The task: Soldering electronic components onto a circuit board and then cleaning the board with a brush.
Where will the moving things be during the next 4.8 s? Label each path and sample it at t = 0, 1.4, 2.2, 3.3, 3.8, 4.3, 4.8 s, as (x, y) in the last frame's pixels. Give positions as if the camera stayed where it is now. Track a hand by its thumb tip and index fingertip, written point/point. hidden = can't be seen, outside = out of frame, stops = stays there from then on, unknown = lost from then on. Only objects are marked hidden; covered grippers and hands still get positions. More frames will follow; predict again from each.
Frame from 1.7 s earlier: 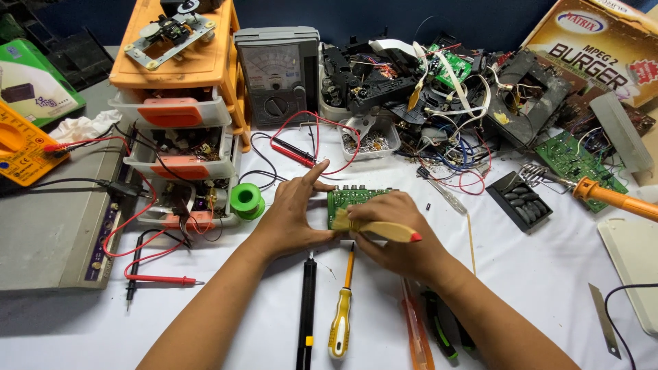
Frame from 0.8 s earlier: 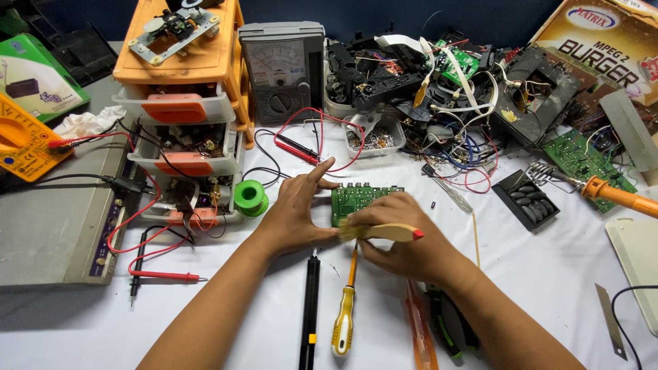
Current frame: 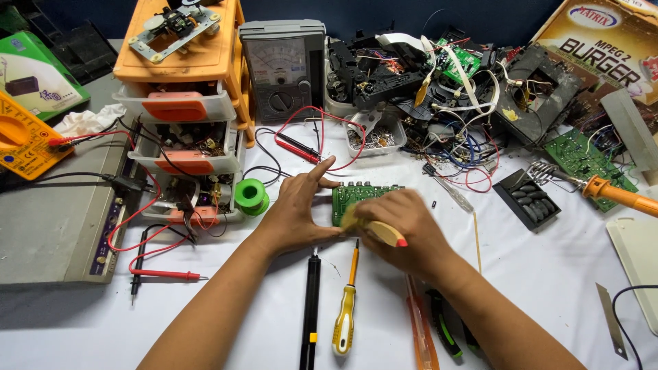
wooden paintbrush with red tip: (377, 229) (385, 226) (388, 236) (414, 209) (397, 217) (411, 196) (419, 203)
left hand: (340, 235)/(332, 157) (341, 235)/(333, 159) (341, 234)/(336, 160) (342, 235)/(339, 161) (344, 235)/(342, 165) stops
right hand: (361, 227)/(356, 213) (368, 227)/(369, 217) (370, 237)/(367, 227) (381, 213)/(383, 206) (376, 215)/(377, 206) (392, 200)/(391, 187) (389, 200)/(388, 187)

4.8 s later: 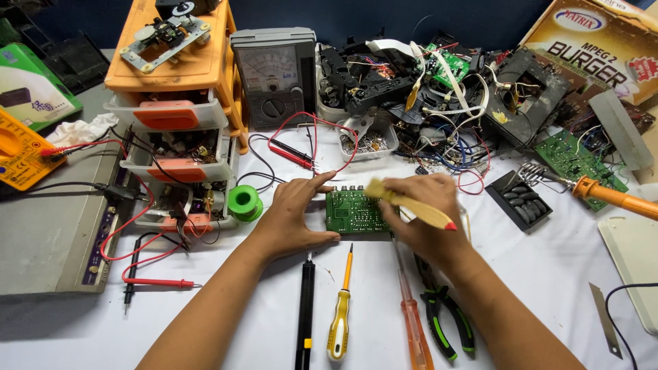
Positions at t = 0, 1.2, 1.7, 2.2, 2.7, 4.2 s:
wooden paintbrush with red tip: (411, 206) (416, 198) (397, 207) (394, 209) (406, 201) (400, 217)
right hand: (382, 203)/(380, 190) (385, 200)/(388, 187) (371, 210)/(369, 195) (373, 207)/(368, 194) (388, 202)/(384, 192) (378, 214)/(379, 205)

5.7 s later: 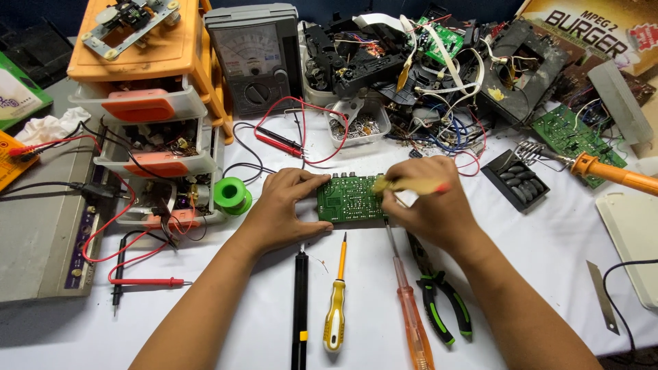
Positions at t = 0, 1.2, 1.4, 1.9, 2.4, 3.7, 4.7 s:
wooden paintbrush with red tip: (410, 186) (374, 235) (393, 208) (403, 211) (393, 220) (393, 218) (425, 194)
right hand: (384, 190)/(385, 186) (364, 227)/(358, 213) (381, 208)/(378, 197) (385, 207)/(381, 195) (369, 221)/(369, 211) (371, 221)/(375, 210) (402, 199)/(403, 192)

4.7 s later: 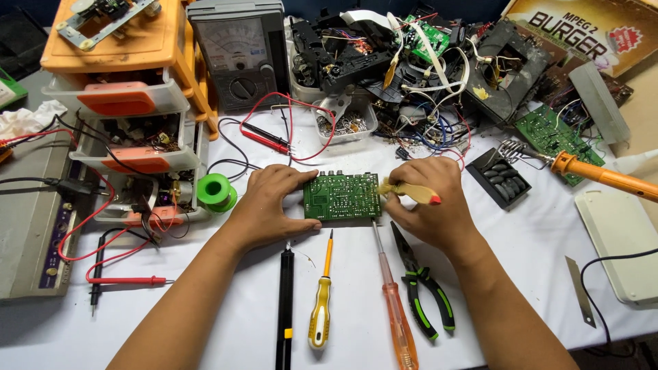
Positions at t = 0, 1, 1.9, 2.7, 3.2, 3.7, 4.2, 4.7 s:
wooden paintbrush with red tip: (409, 192) (405, 201) (388, 189) (371, 198) (378, 192) (391, 187) (400, 187) (392, 191)
right hand: (387, 197)/(388, 189) (381, 209)/(382, 200) (365, 192)/(368, 189) (350, 199)/(348, 188) (361, 189)/(356, 181) (367, 186)/(367, 181) (374, 181)/(374, 178) (371, 186)/(368, 180)

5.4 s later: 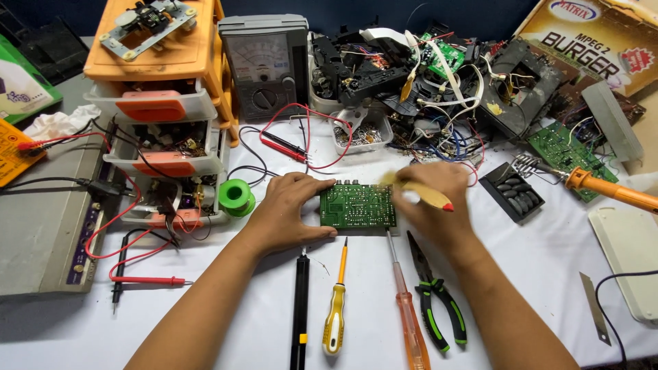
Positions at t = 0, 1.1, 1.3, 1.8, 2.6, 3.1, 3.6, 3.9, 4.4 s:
wooden paintbrush with red tip: (417, 191) (481, 162) (465, 175) (384, 153) (373, 301) stops
left hand: (334, 234)/(334, 182) (335, 232)/(331, 166) (328, 204)/(323, 164) (303, 193)/(312, 181) (297, 193)/(312, 184) (300, 199)/(314, 192) (319, 210)/(315, 216) (311, 209)/(287, 230) (301, 200)/(310, 207)
right hand: (394, 191)/(393, 182) (456, 193)/(451, 180) (459, 202)/(457, 199) (402, 172)/(397, 150) (374, 291)/(357, 288) (319, 266)/(340, 273) (347, 209)/(350, 210) (420, 178)/(410, 166) (312, 149)/(308, 147)

